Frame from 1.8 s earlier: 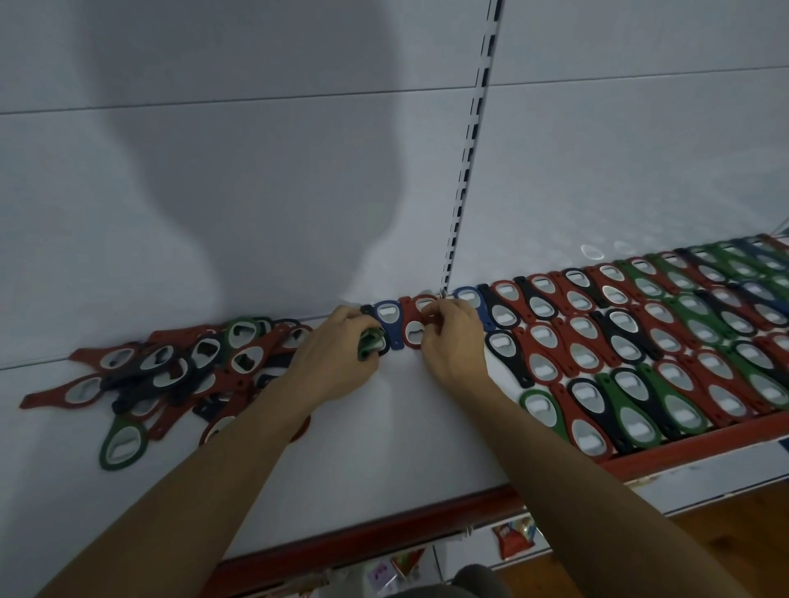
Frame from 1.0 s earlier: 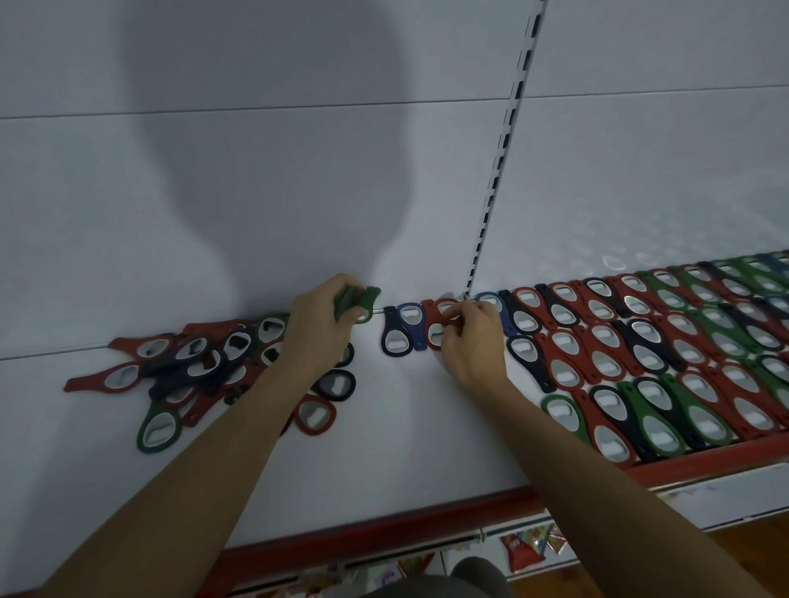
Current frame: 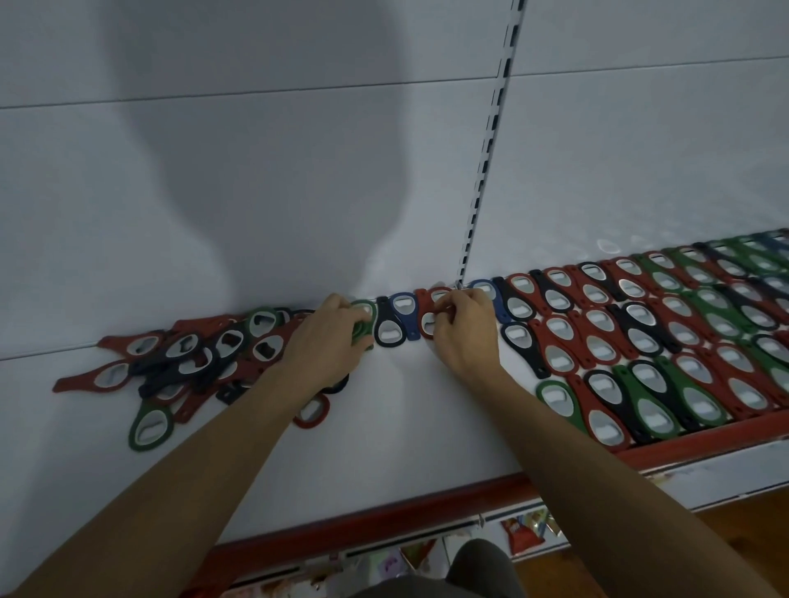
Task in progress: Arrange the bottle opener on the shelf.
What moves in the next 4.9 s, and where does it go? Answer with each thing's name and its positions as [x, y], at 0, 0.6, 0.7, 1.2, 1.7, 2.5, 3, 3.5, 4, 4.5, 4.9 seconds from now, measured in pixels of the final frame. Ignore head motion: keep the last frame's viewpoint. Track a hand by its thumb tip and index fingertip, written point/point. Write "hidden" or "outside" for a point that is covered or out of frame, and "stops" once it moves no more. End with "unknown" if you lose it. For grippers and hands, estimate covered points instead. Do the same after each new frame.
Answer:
black bottle opener: hidden hidden hidden [295, 324] [287, 322] [298, 337] [320, 328] [337, 336] [343, 330] stops
black bottle opener: hidden hidden hidden hidden hidden [260, 344] [276, 327] [304, 346] [316, 331] [321, 326] [321, 325]
left hand: [370, 338]/[365, 320] [337, 345]/[326, 327] [337, 344]/[325, 328] [312, 360]/[297, 344] [275, 382]/[267, 368] [235, 332]/[229, 344] [260, 318]/[261, 320] [306, 348]/[295, 329] [323, 357]/[317, 323] [339, 349]/[323, 318] [322, 351]/[319, 317]
right hand: [448, 315]/[441, 308] [458, 316]/[449, 295] [460, 316]/[455, 294] [442, 321]/[438, 295] [326, 340]/[310, 321] [312, 331]/[316, 323] [326, 354]/[308, 340] [348, 339]/[343, 328] [437, 311]/[436, 296] stops

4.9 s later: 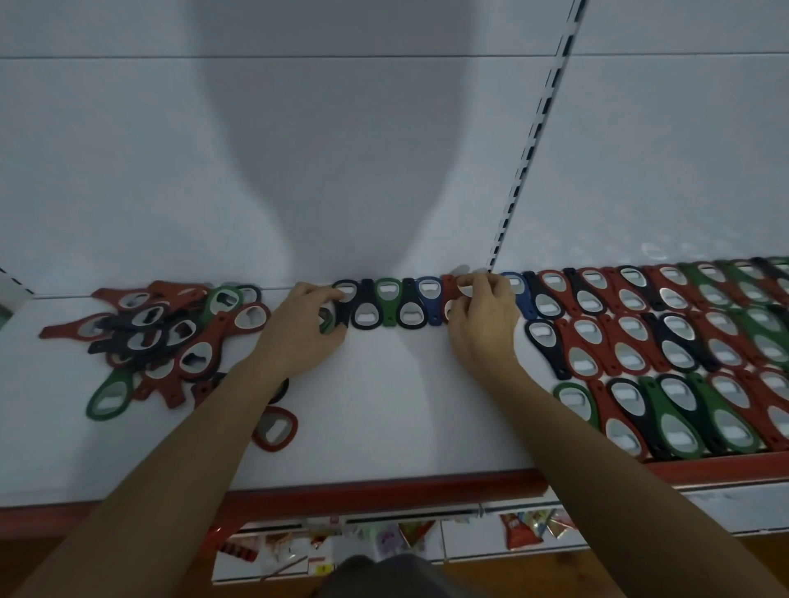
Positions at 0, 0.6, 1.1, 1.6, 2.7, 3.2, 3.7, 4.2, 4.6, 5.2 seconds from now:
green bottle opener: hidden [306, 295] [316, 316] [321, 309] stops
green bottle opener: hidden [277, 287] [292, 305] [305, 320] [307, 323] [281, 314] [296, 306] stops
red bottle opener: [275, 428] [275, 428] [275, 428] [275, 428] [275, 428] [275, 428] [275, 428] [275, 428] [275, 428] [248, 412]
black bottle opener: [269, 385] [269, 385] [269, 385] [269, 385] [269, 385] [269, 385] [269, 385] [269, 385] [269, 385] [242, 385]
left hand: [343, 325]/[344, 292] [305, 287]/[309, 279] [271, 313]/[302, 311] [325, 318]/[321, 297] [322, 316]/[322, 299] [294, 280]/[304, 274] [279, 341]/[286, 318] [296, 332]/[300, 314] [293, 333]/[298, 313] [226, 347]/[215, 278]
right hand: [465, 301]/[466, 286] [462, 302]/[464, 284] [462, 298]/[461, 287] [474, 311]/[479, 284] [457, 302]/[455, 290] [468, 303]/[467, 283] [470, 309]/[471, 284] [467, 311]/[476, 282] [464, 312]/[472, 284] [215, 448]/[252, 362]

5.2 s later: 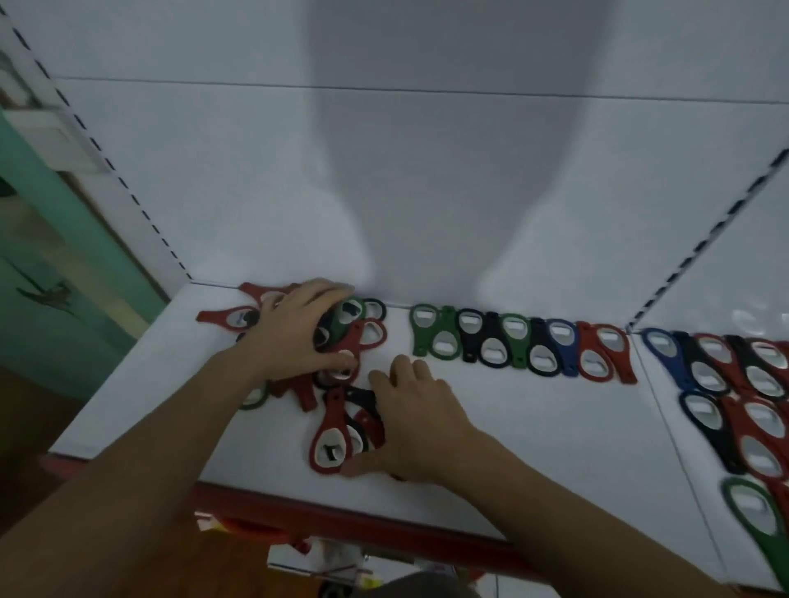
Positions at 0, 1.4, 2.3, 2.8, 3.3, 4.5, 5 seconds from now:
red bottle opener: [374, 432] [411, 426] [608, 408] [648, 437] [672, 446] [661, 427] [660, 421]
black bottle opener: [361, 398] [391, 394] [510, 354] [603, 347] [639, 353] [606, 410] [610, 407]
red bottle opener: hidden [308, 291] [459, 316] [554, 361] [544, 350] [615, 449] [620, 447]
black bottle opener: hidden [341, 272] [515, 304] [578, 409] [563, 372] hidden hidden
left hand: [356, 360]/[351, 289] [334, 294]/[343, 297] [500, 322]/[521, 326] [608, 367]/[613, 372] [588, 386]/[604, 365] [632, 457]/[616, 412] [642, 453]/[624, 408]
right hand: [345, 463]/[378, 380] [368, 394]/[383, 386] [615, 365]/[625, 382] [642, 430]/[659, 442] [679, 349]/[675, 336] [648, 466]/[634, 412] [638, 461]/[631, 419]

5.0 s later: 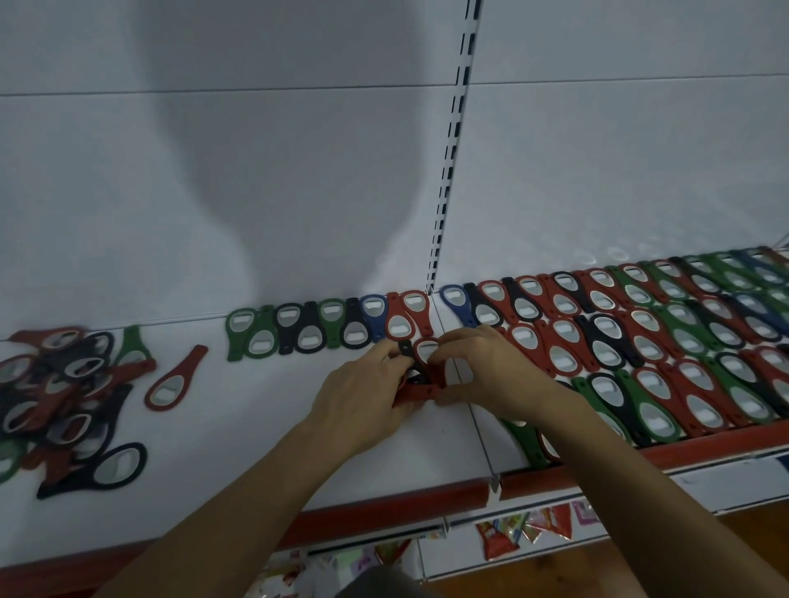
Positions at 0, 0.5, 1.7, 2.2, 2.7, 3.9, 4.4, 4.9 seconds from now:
black bottle opener: [409, 360] [407, 359] [391, 385] [408, 380] stops
red bottle opener: [415, 392] [407, 385] [346, 388] [368, 383] [380, 372] [374, 388] [379, 382] [379, 382]
black bottle opener: hidden hidden [315, 368] [364, 398] [377, 391] [355, 397] [356, 385] [362, 384]
left hand: [428, 391]/[418, 357] [421, 390]/[411, 351] [330, 370]/[325, 367] [382, 404]/[375, 368] [392, 393]/[382, 358] [348, 414]/[343, 375] [357, 399]/[354, 366] [358, 398]/[360, 364]
right hand: [432, 400]/[426, 366] [447, 318]/[434, 315] [361, 424]/[356, 396] [442, 366]/[436, 351] [444, 369]/[435, 359] [350, 340]/[352, 327] [440, 374]/[433, 350] [438, 375]/[428, 357]

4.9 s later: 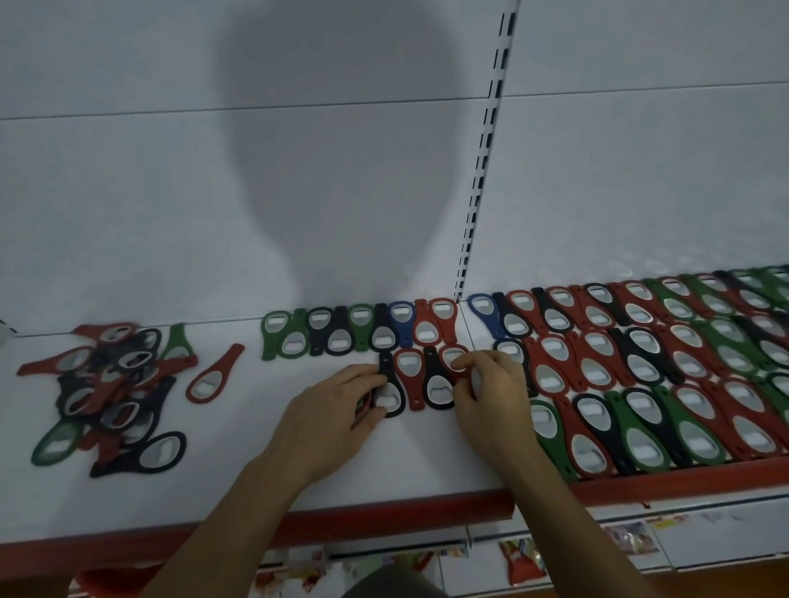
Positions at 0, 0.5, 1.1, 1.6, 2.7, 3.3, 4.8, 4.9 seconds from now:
red bottle opener: hidden [375, 385] [350, 378] [363, 375] stops
green bottle opener: hidden hidden [323, 400] [350, 404] [328, 402] [337, 389] stops
left hand: [384, 401]/[387, 367] [385, 402]/[382, 325] [345, 404]/[343, 385] [372, 408]/[374, 387] [335, 423]/[334, 382] [334, 405]/[341, 373] [353, 416]/[365, 375] [353, 417]/[362, 372]
right hand: [464, 382]/[455, 364] [361, 388]/[353, 375] [353, 351]/[343, 333] [403, 355]/[394, 346] [377, 385]/[373, 370] [367, 405]/[362, 376] [376, 358]/[362, 339] [383, 348]/[368, 322]

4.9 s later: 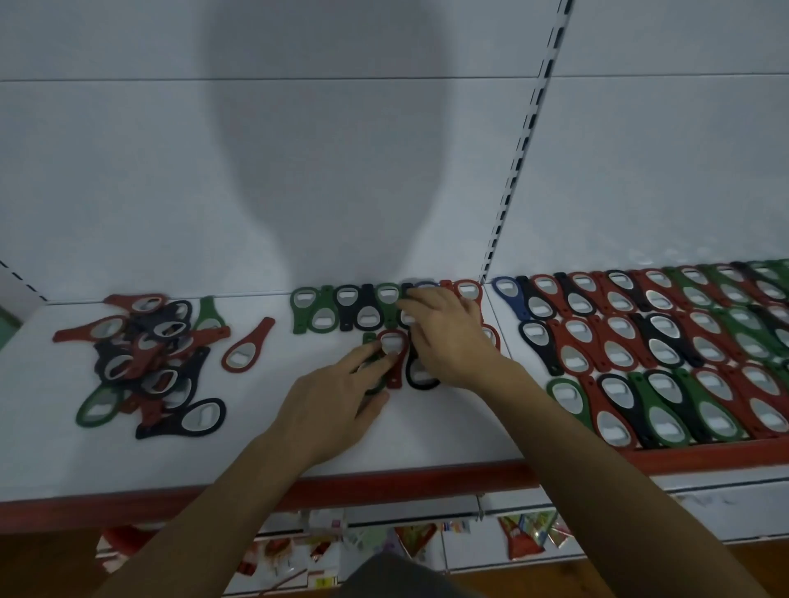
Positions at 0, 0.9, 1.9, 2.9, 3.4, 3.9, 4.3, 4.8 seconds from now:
green bottle opener: [371, 360] [368, 367] [371, 366] [369, 366] [354, 363] [337, 360] stops
red bottle opener: hidden hidden [343, 365] [345, 357] [334, 355] [324, 352] stops
red bottle opener: [247, 348] [247, 348] [247, 348] [247, 348] [248, 339] [64, 357] outside [26, 351]
bunch of red and black bottle openers: hidden hidden [144, 348] [144, 348] [144, 348] [162, 341] [147, 335] [169, 294]
left hand: [387, 389]/[395, 347] [370, 367]/[374, 336] [344, 397]/[342, 367] [339, 390]/[337, 358] [245, 352]/[236, 343] [62, 333]/[51, 325] [10, 335]/[24, 326] [58, 316]/[72, 304]
right hand: [415, 324]/[399, 300] [491, 350]/[487, 327] [398, 365]/[393, 348] [371, 372]/[370, 350] [284, 328]/[283, 321] [108, 377]/[165, 307] [139, 354]/[153, 329] [186, 298]/[192, 290]

